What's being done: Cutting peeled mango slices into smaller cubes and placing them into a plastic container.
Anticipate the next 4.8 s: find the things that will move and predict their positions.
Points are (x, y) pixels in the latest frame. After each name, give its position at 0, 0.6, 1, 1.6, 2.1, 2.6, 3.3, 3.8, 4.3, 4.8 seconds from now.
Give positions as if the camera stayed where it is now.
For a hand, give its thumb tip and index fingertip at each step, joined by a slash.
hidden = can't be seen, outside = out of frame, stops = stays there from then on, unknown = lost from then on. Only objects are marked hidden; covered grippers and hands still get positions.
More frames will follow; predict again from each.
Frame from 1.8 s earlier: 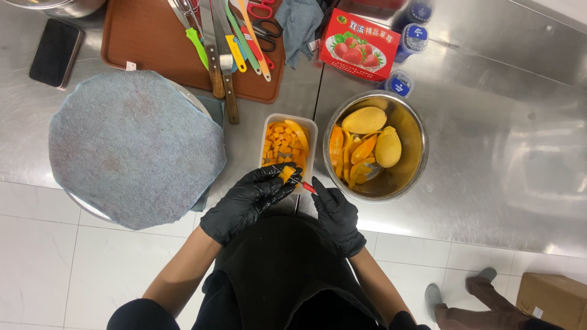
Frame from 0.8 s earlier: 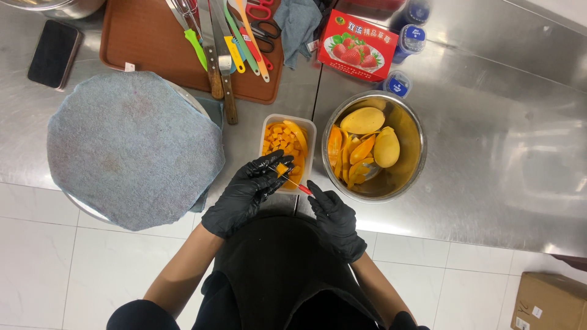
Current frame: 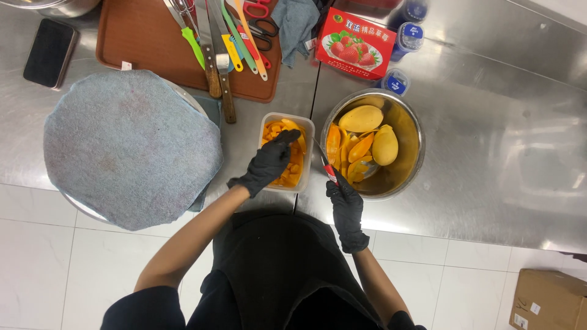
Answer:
small red-handled knife: (327, 167) (335, 171) (323, 170) (309, 175) (308, 177) (307, 176) (304, 178) (303, 178) (304, 175) (304, 182)
long mango strip: (297, 132) (302, 140) (292, 161) (280, 179) (276, 174) (282, 184) (281, 178) (275, 180) (278, 183) (271, 174)
left hand: (286, 151)/(297, 134) (295, 148)/(298, 141) (291, 149)/(300, 150) (285, 164)/(296, 165) (277, 159)/(288, 157) (284, 167)/(294, 166) (278, 167)/(283, 162) (276, 167)/(283, 159) (276, 171)/(283, 164) (268, 162)/(277, 152)
right hand: (329, 187)/(333, 173) (337, 192)/(339, 179) (329, 189)/(330, 173) (317, 189)/(319, 171) (317, 194)/(317, 176) (315, 191)/(316, 173) (314, 194)/(314, 174) (313, 193)/(313, 174) (316, 191)/(314, 173) (313, 198)/(314, 178)

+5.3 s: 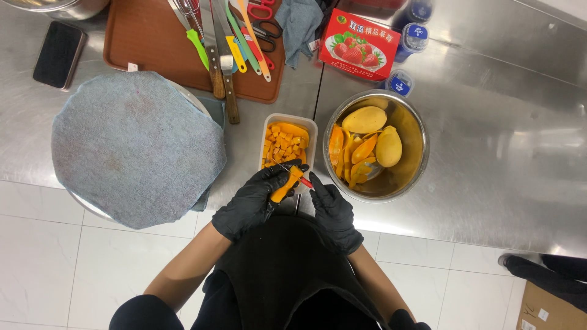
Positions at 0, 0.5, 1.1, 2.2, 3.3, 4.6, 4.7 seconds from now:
long mango strip: (286, 185) (276, 179) (277, 178) (273, 169) (284, 171) (272, 164) (270, 162)
left hand: (286, 176)/(296, 168) (273, 170)/(279, 158) (273, 172)/(285, 153) (258, 151)/(277, 149) (280, 163)/(282, 144) (255, 151)/(269, 144) (248, 147)/(270, 140)

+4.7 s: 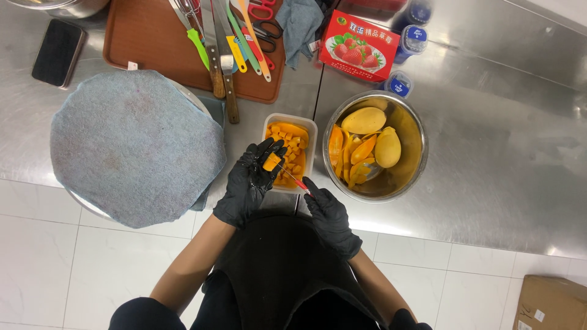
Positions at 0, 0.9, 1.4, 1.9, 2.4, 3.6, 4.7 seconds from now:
small red-handled knife: (298, 182) (294, 178) (298, 172) (306, 172) (317, 168) (339, 170) (335, 167)
long mango strip: (271, 162) (282, 168) (286, 169) hidden hidden hidden hidden
left hand: (250, 147)/(272, 141) (255, 153)/(276, 147) (278, 168)/(280, 158) (296, 164)/(295, 162) (297, 166)/(293, 150) (282, 147)/(286, 135) (299, 150)/(301, 142)
right hand: (306, 200)/(305, 178) (305, 196)/(304, 174) (313, 192)/(308, 170) (313, 189)/(314, 169) (321, 187)/(323, 172) (341, 189)/(340, 177) (338, 187)/(336, 178)

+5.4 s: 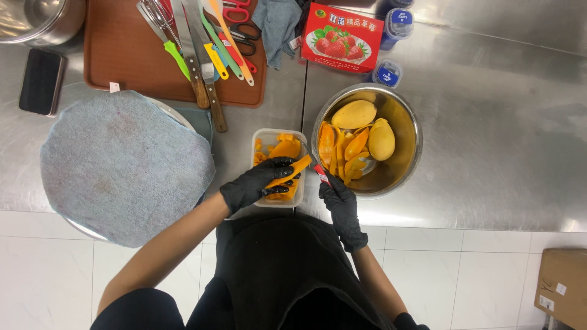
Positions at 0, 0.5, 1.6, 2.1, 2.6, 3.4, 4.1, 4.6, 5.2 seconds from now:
small red-handled knife: (319, 171) (316, 181) (299, 184) (299, 188) (296, 185) (300, 191) (298, 190) (298, 188) (293, 191)
long thin mango strip: (290, 172) (289, 185) (268, 186) (260, 184) (261, 189) (270, 191) (261, 180) (282, 182) (265, 177)
left hand: (289, 170)/(297, 164) (284, 177)/(294, 174) (268, 188)/(276, 180) (255, 172)/(267, 167) (258, 175)/(272, 172) (265, 185)/(273, 176) (258, 179)/(266, 168) (276, 187)/(285, 176) (258, 182)/(266, 165)
right hand: (325, 190)/(323, 177) (326, 199)/(326, 180) (315, 201)/(307, 181) (313, 205)/(307, 185) (308, 202)/(304, 182) (314, 208)/(308, 188) (309, 207)/(305, 185) (309, 204)/(304, 183) (305, 207)/(301, 185)

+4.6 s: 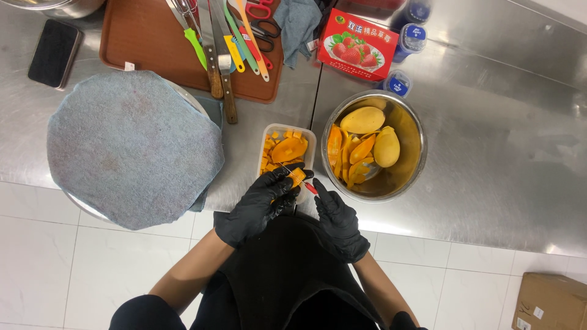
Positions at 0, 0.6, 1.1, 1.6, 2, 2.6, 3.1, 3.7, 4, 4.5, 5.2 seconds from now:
small red-handled knife: (308, 186) (304, 188) (303, 189) (302, 181) (301, 190) (299, 181) (302, 188) (303, 177) (330, 167) stops
long thin mango strip: (294, 178) (278, 172) (285, 182) (282, 177) (280, 174) (278, 173) (283, 170) (278, 162) hidden hidden hidden
large wide mango slice: (289, 149) (289, 149) (289, 149) (289, 149) (289, 149) (289, 149) (289, 149) (289, 149) (289, 149) (299, 150) (306, 156)
left hand: (289, 182)/(298, 173) (271, 176)/(280, 160) (277, 171)/(293, 164) (273, 176)/(280, 163) (272, 175)/(278, 161) (271, 178)/(273, 161) (275, 176)/(280, 155) (277, 170)/(277, 160) (292, 158)/(293, 148) (298, 158)/(292, 136) (306, 163)/(306, 151)
right hand: (317, 203)/(315, 181) (314, 205)/(313, 182) (314, 207)/(313, 184) (311, 201)/(311, 178) (315, 208)/(310, 185) (308, 201)/(307, 178) (314, 205)/(311, 184) (319, 200)/(311, 175) (331, 189)/(336, 170) (331, 197)/(336, 179) (332, 194)/(336, 176)

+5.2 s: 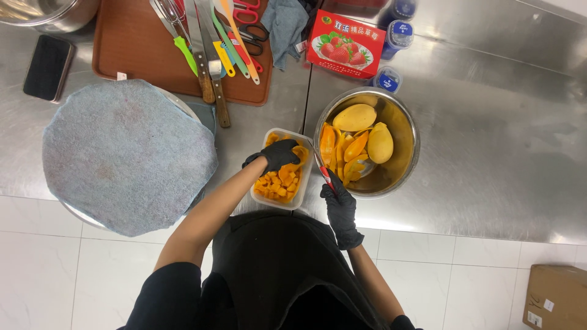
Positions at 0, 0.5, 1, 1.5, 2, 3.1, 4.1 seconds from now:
small red-handled knife: (323, 169) (312, 176) (311, 181) (311, 174) (310, 194) (304, 182) (292, 170)
large wide mango slice: (295, 154) (284, 177) (280, 177) (277, 178) (281, 167) (286, 178) (253, 170)
left hand: (299, 162)/(299, 150) (283, 156)/(294, 166) (274, 161)/(287, 160) (275, 161)/(285, 161) (276, 151)/(283, 150) (284, 167)/(286, 155) (250, 151)/(253, 143)
right hand: (326, 191)/(329, 173) (319, 194)/(316, 177) (320, 197)/(319, 178) (319, 196)/(321, 177) (321, 213)/(321, 192) (312, 202)/(314, 179) (308, 190)/(302, 175)

